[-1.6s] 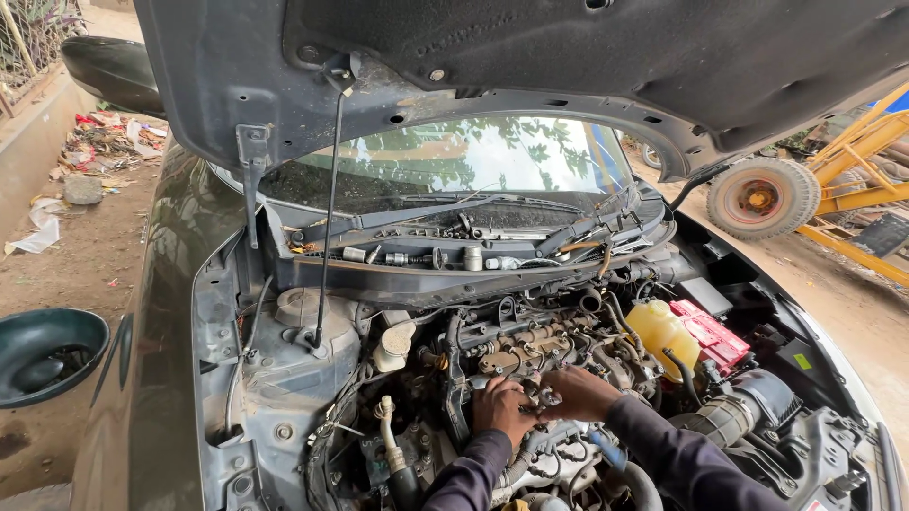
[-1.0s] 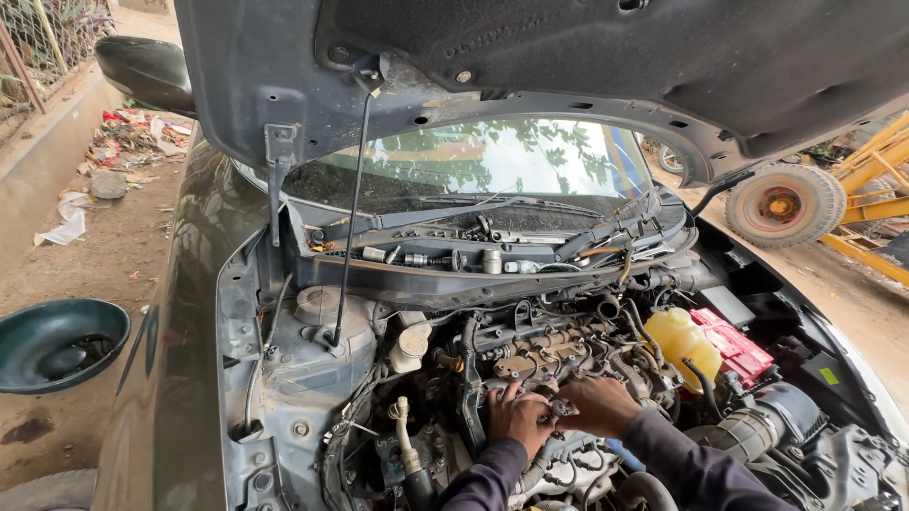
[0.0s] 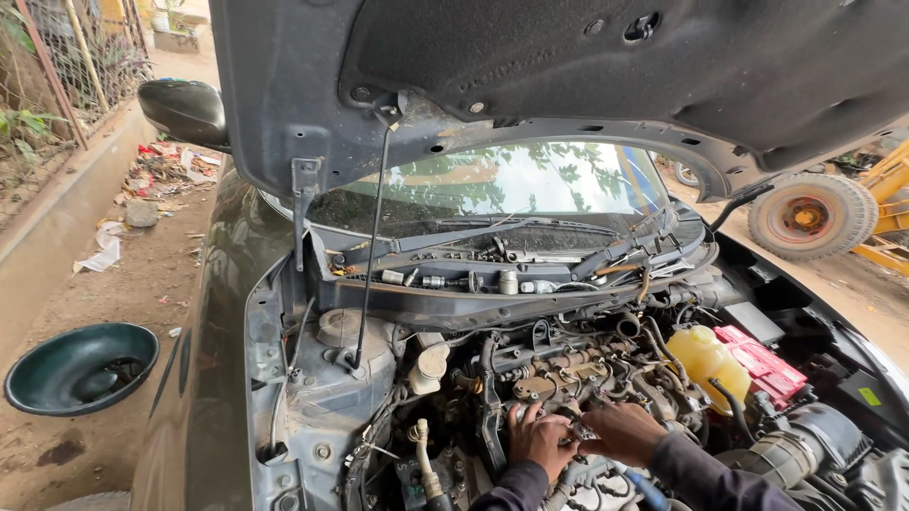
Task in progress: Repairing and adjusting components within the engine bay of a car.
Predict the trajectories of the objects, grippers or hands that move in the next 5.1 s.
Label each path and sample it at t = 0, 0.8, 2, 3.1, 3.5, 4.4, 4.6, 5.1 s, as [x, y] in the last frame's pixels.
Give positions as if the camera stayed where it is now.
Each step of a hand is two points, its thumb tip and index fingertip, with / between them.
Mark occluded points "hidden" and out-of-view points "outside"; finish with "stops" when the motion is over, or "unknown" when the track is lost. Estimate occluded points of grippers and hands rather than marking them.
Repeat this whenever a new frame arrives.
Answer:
blue-handled ratchet wrench: [615, 461] [574, 412] [604, 432] [659, 398] [645, 389] [644, 397] [650, 408] [649, 414]
right hand: [587, 448]/[590, 432] [588, 443]/[569, 417] [596, 442]/[615, 431] [642, 419]/[641, 391] [633, 409]/[628, 389] [638, 424]/[616, 392] [649, 425]/[634, 402] [642, 425]/[660, 423]

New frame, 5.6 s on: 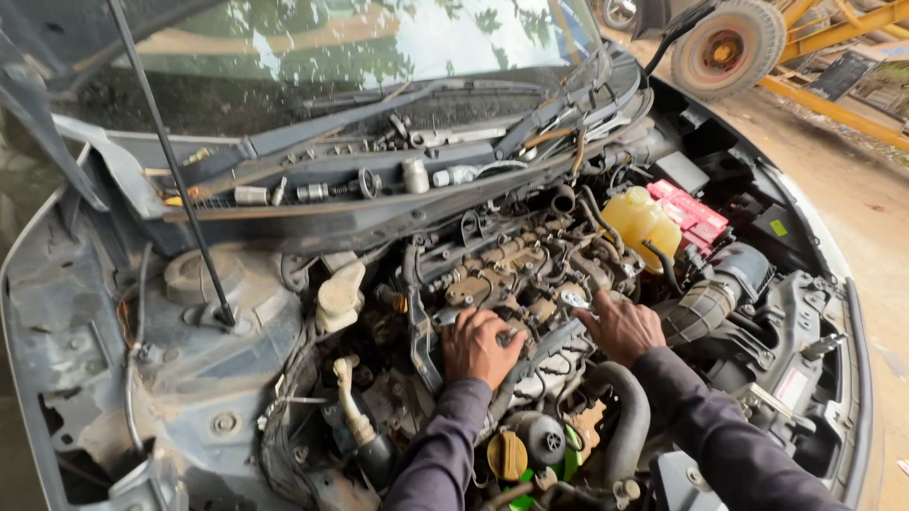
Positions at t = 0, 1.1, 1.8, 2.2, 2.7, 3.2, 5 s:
blue-handled ratchet wrench: [585, 305] [607, 277] [613, 261] [617, 283] [619, 290] [615, 289] [513, 169]
right hand: [579, 312]/[608, 316] [592, 296]/[585, 280] [600, 301]/[586, 282] [607, 300]/[607, 284] [600, 297]/[624, 306] [607, 293]/[623, 287] [497, 165]/[501, 160]

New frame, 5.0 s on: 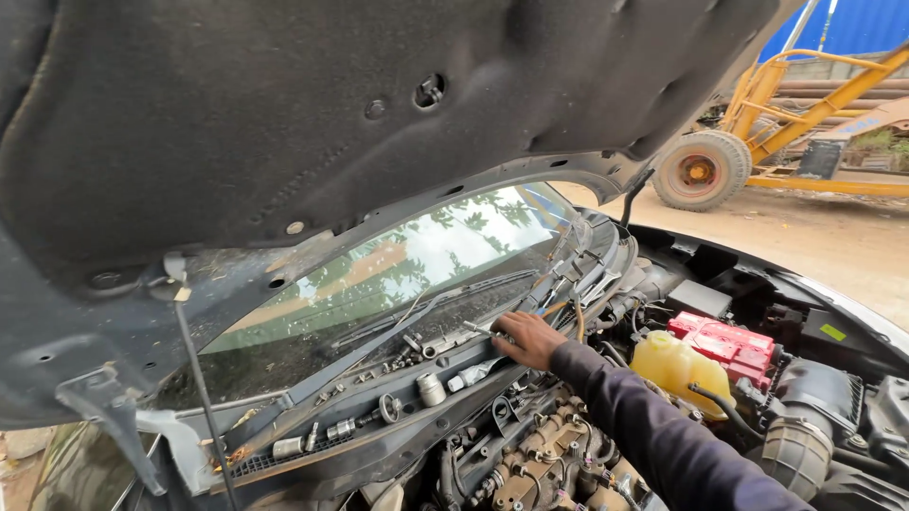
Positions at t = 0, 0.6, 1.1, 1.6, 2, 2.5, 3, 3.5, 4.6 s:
blue-handled ratchet wrench: [514, 335] [515, 337] [515, 337] [515, 337] [515, 337] [515, 337] [522, 341] [518, 307] [576, 489]
bent metal fuel pipe: hidden [576, 249] [574, 249] [592, 254] [653, 415] [620, 454] hidden hidden hidden
right hand: [492, 340]/[497, 333] [579, 260]/[587, 261] [576, 257]/[574, 252] [604, 280]/[601, 276] [688, 462]/[675, 447] [642, 490]/[626, 476] [544, 350]/[522, 341] [518, 330]/[514, 319] outside/[550, 491]

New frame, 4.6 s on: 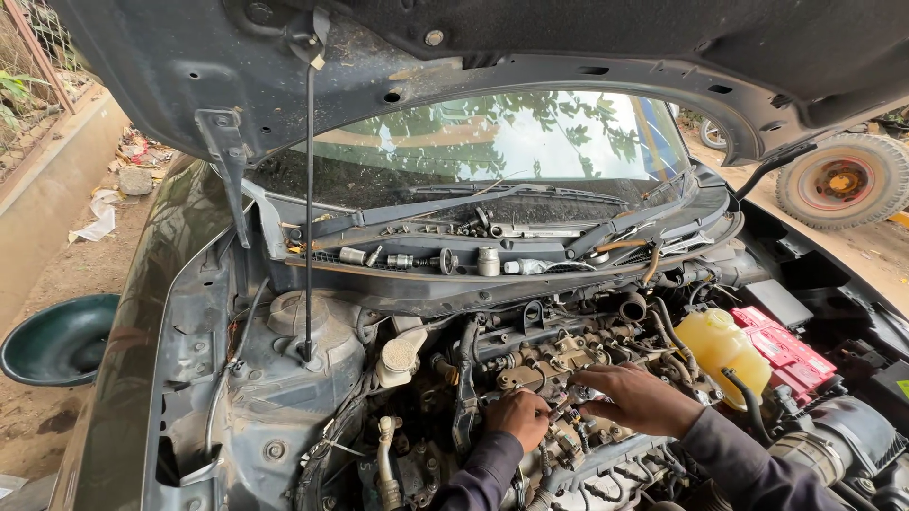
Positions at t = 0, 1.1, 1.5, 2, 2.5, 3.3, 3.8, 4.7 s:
blue-handled ratchet wrench: [582, 393] [580, 392] [581, 392] [578, 389] [575, 366] [576, 388] [604, 409] [608, 428]
left hand: [542, 416]/[545, 416] [544, 417]/[544, 413] [544, 416]/[542, 417] [543, 400]/[547, 403] [555, 412]/[551, 404] [558, 408]/[553, 402] [557, 404]/[549, 397] [561, 411]/[554, 402]
right hand: [581, 410]/[571, 378] [580, 409]/[561, 379] [581, 409]/[562, 378] [569, 410]/[555, 381] [573, 407]/[553, 391] [556, 409]/[549, 385] [561, 401]/[570, 391] [563, 405]/[580, 400]

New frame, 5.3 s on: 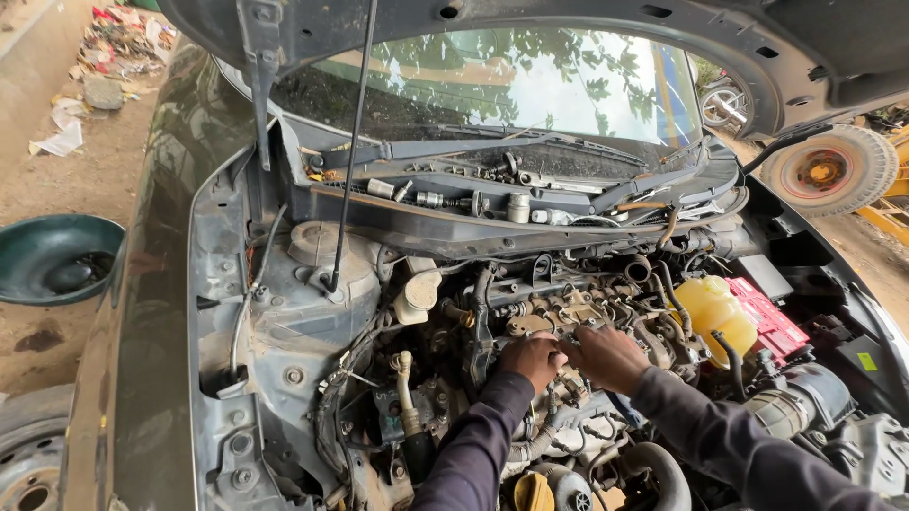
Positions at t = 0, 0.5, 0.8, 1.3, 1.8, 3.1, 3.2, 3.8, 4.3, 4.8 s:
blue-handled ratchet wrench: [587, 369] [593, 383] [579, 325] [582, 348] [581, 350] [593, 357] [590, 358] [588, 358] [584, 353] [661, 198]
left hand: [566, 360]/[561, 353] [566, 360]/[564, 358] [565, 360]/[559, 356] [566, 365]/[561, 357] [565, 363]/[558, 354] [561, 386]/[549, 367] [560, 387]/[547, 370] [562, 377]/[555, 357] [567, 373]/[556, 358] [554, 384]/[545, 380]
right hand: [563, 347]/[581, 356] [566, 352]/[583, 355] [575, 359]/[554, 335] [576, 364]/[571, 346] [577, 358]/[567, 324] [583, 361]/[578, 324] [581, 362]/[576, 324] [570, 359]/[595, 350] [574, 358]/[589, 335] [653, 196]/[658, 186]

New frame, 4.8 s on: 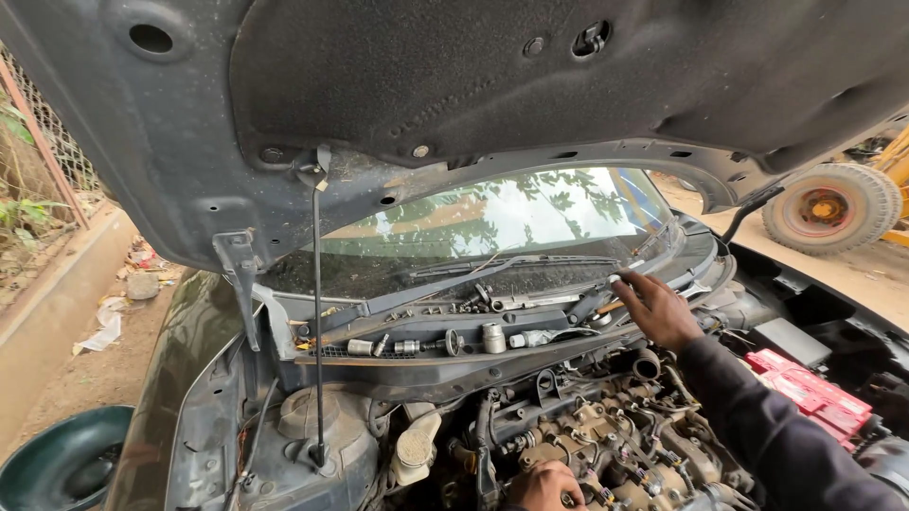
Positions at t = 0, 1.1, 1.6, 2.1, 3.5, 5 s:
blue-handled ratchet wrench: [628, 288] [610, 317] stops
bent metal fuel pipe: hidden [643, 438] [612, 400] [567, 423] [568, 428] hidden
left hand: [583, 508]/[574, 504] [580, 480]/[569, 480] [541, 443]/[535, 421] [547, 452]/[542, 447] [538, 433]/[532, 418] [541, 433]/[533, 428]
right hand: [613, 292]/[619, 279] [652, 452]/[645, 443] [643, 422]/[640, 417] [591, 424]/[584, 416] [604, 428]/[598, 436] [561, 338]/[556, 337]

